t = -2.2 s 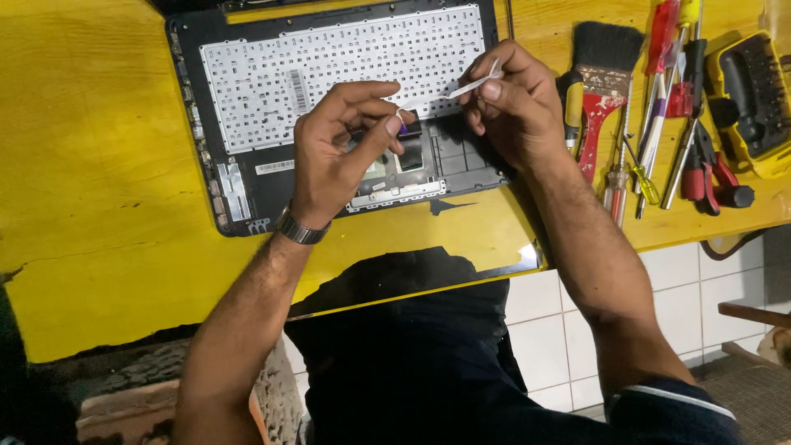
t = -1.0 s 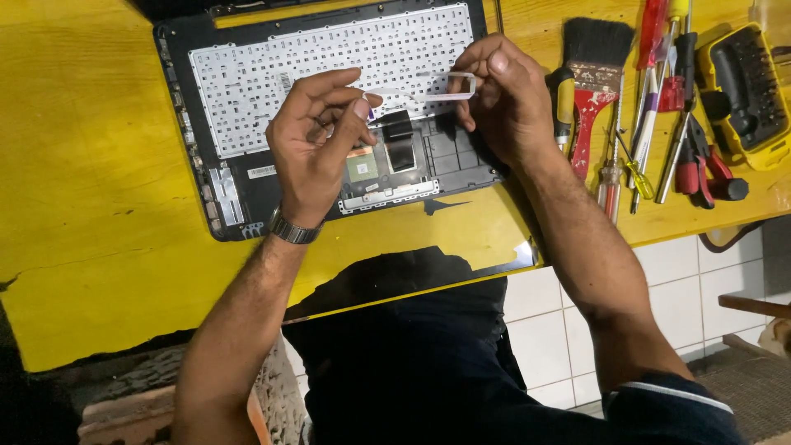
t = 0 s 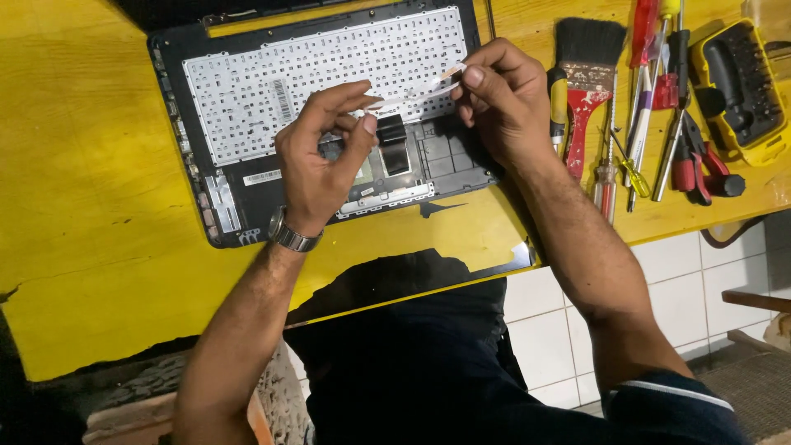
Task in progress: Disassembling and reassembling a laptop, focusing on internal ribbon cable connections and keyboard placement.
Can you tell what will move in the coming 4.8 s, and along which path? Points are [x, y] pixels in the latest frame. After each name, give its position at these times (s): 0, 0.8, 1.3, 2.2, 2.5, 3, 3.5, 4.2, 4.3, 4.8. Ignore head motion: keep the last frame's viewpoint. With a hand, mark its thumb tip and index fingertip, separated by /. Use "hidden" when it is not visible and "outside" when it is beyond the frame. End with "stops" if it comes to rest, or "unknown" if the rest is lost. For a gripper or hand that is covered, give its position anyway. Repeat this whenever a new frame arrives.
white flat ribbon cable with blue tip: [426, 94] [405, 112] [401, 112] [400, 132] [397, 134] [394, 140] [401, 132] [395, 143] [395, 143] [407, 131]
left hand: [371, 120]/[363, 89] [382, 127]/[378, 115] [371, 125]/[373, 123] [384, 138]/[388, 132] [380, 142]/[382, 137] [380, 147]/[382, 144] [381, 139]/[386, 134] [378, 147]/[381, 145] [379, 147]/[382, 145] [361, 136]/[364, 147]
right hand: [465, 72]/[470, 77] [436, 96]/[442, 99] [431, 110]/[433, 99] [408, 137]/[413, 134] [402, 140]/[407, 137] [402, 145]/[405, 141] [412, 136]/[416, 134] [399, 146]/[403, 143] [400, 146]/[404, 144] [417, 135]/[422, 132]

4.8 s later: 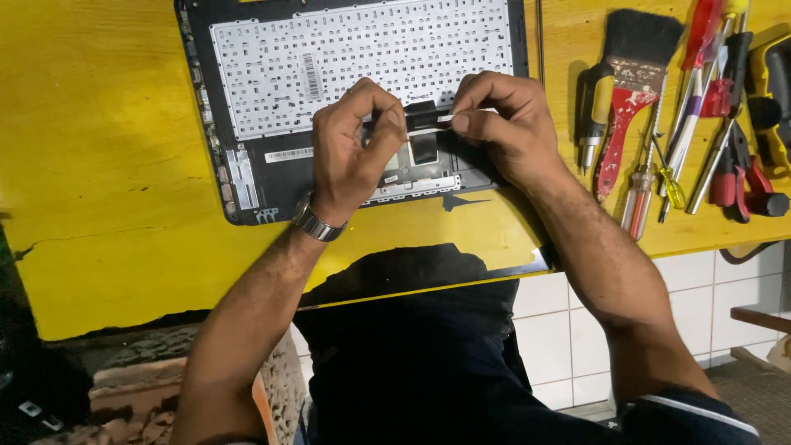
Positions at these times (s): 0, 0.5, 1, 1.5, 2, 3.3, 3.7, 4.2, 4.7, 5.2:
white flat ribbon cable with blue tip: [444, 119] [438, 124] [435, 123] [436, 122] [442, 119] [430, 120] [426, 122] [429, 120] [428, 113] [425, 121]
left hand: [396, 120]/[397, 132] [424, 130]/[430, 127] [406, 124]/[412, 127] [419, 125]/[426, 121] [410, 127]/[415, 125] [421, 128]/[425, 122] [414, 127]/[421, 127] [417, 129]/[424, 125] [405, 125]/[413, 121] [420, 135]/[423, 125]
right hand: [453, 123]/[459, 121] [443, 127]/[446, 126] [439, 127]/[444, 125] [440, 126]/[445, 123] [428, 136]/[432, 120] [431, 122]/[438, 123] [429, 122]/[434, 123] [429, 123]/[435, 125] [434, 115]/[440, 118] [431, 122]/[437, 123]

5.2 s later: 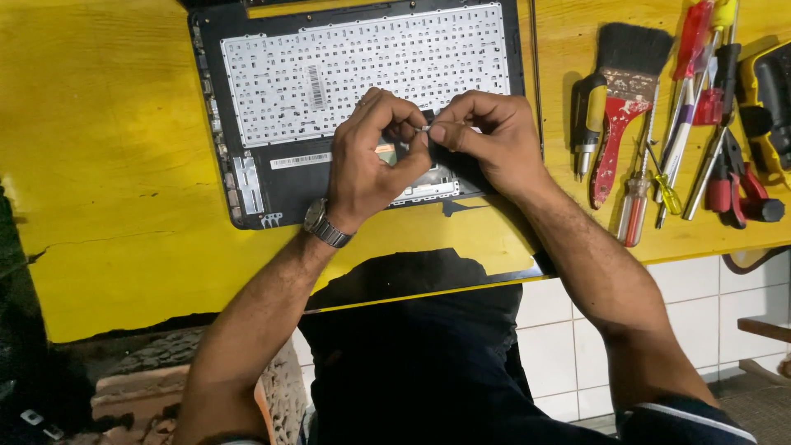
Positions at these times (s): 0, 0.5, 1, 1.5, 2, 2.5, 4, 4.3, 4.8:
white flat ribbon cable with blue tip: [424, 129] [425, 130] [425, 128] [427, 126] [435, 111] [450, 156] [439, 119] [443, 118] [428, 92]
left hand: [419, 141]/[422, 131] [412, 138]/[420, 132] [415, 138]/[420, 134] [412, 133]/[420, 132] [429, 119]/[426, 110] [431, 128]/[438, 122] [433, 131]/[431, 123] [440, 124]/[431, 122] [440, 92]/[435, 98]
right hand: [429, 129]/[435, 130] [427, 132]/[433, 131] [426, 132]/[432, 131] [430, 126]/[433, 129] [444, 116]/[444, 122] [439, 132]/[443, 144] [442, 127]/[448, 123] [452, 117]/[454, 117] [613, 89]/[617, 103]

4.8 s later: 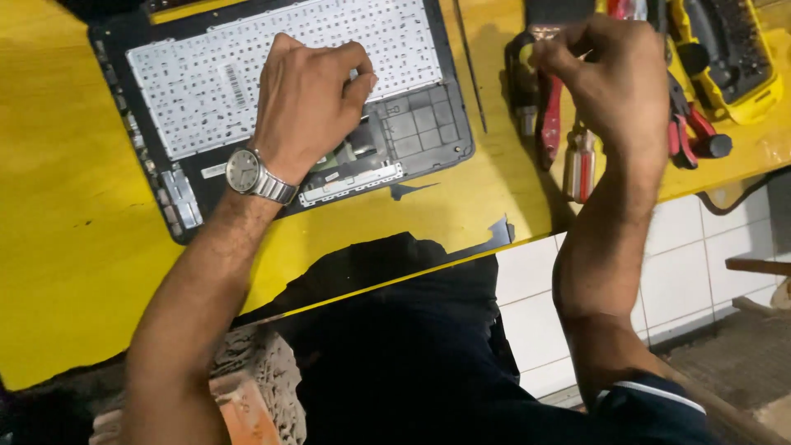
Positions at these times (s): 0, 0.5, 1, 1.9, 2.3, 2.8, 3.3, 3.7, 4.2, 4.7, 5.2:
white flat ribbon cable with blue tip: [353, 75] [375, 76] [348, 66] [299, 48] stops
yellow and black ratchet screwdriver: [525, 80] [530, 74] [543, 59] [483, 21] [469, 17] [463, 20] stops
left hand: [366, 74]/[362, 80] [400, 78]/[391, 84] [392, 80]/[384, 87] [400, 66]/[394, 50] stops
right hand: [540, 45]/[548, 59] [504, 86]/[543, 105] [540, 71]/[548, 90] [474, 31]/[483, 23] [462, 28]/[469, 24] [452, 31]/[464, 17] [446, 31]/[461, 21] [455, 28]/[465, 15] [443, 34]/[456, 23] stops

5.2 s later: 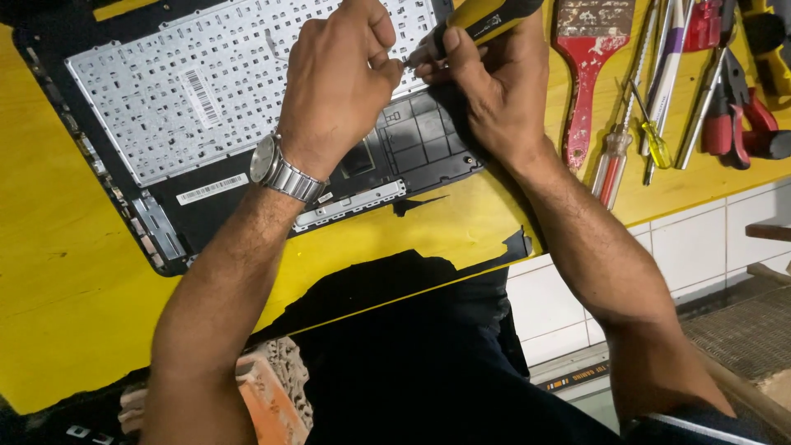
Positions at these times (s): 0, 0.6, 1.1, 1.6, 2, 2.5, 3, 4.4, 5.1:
white flat ribbon cable with blue tip: [271, 44] [273, 46] [272, 46] [273, 46] [273, 47] hidden hidden [409, 50] [415, 53]
yellow and black ratchet screwdriver: [475, 19] [476, 18] [475, 18] [477, 18] [476, 21] [564, 11] [503, 44] hidden hidden
left hand: [393, 63]/[388, 43] [393, 63]/[388, 45] [395, 63]/[389, 47] [395, 64]/[388, 47] [396, 62]/[389, 47] [404, 57]/[392, 41] [394, 67]/[364, 57] [405, 67]/[370, 41] [404, 70]/[374, 45]
right hand: [453, 31]/[472, 13] [457, 29]/[478, 13] [457, 29]/[477, 14] [459, 29]/[477, 14] [457, 30]/[476, 15] [539, 30]/[561, 36] [500, 52]/[550, 53] [437, 32]/[414, 42] [422, 54]/[426, 38]

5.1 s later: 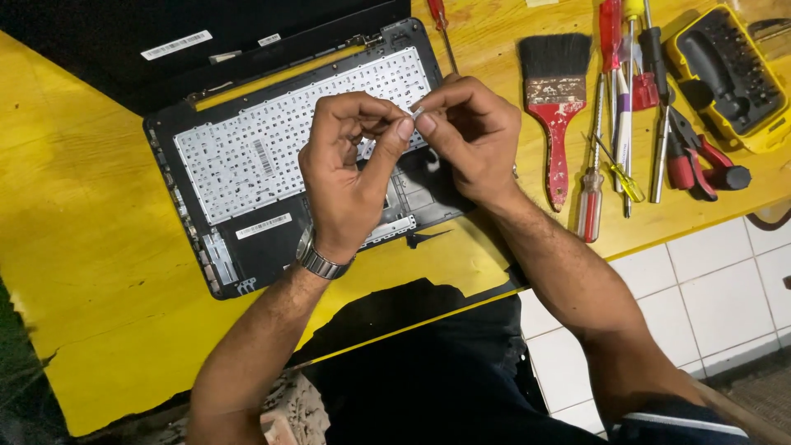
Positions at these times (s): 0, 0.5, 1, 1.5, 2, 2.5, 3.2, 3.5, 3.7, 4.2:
white flat ribbon cable with blue tip: [414, 115] [372, 146] [416, 122] [372, 148] [351, 139] [332, 108] [384, 152] [374, 150] [406, 119] [418, 127]
left hand: [406, 124]/[386, 110] [408, 127]/[388, 111] [410, 127]/[394, 113] [412, 127]/[393, 115] [357, 103]/[338, 86] [297, 81]/[311, 52] [374, 160]/[378, 170] stops
right hand: [420, 117]/[423, 107] [452, 90]/[428, 102] [429, 109]/[425, 119] [431, 103]/[431, 112] [407, 111]/[403, 108] [390, 128]/[391, 131] [380, 134]/[380, 130] [376, 141]/[368, 127] [377, 135]/[367, 125] [375, 141]/[379, 144]

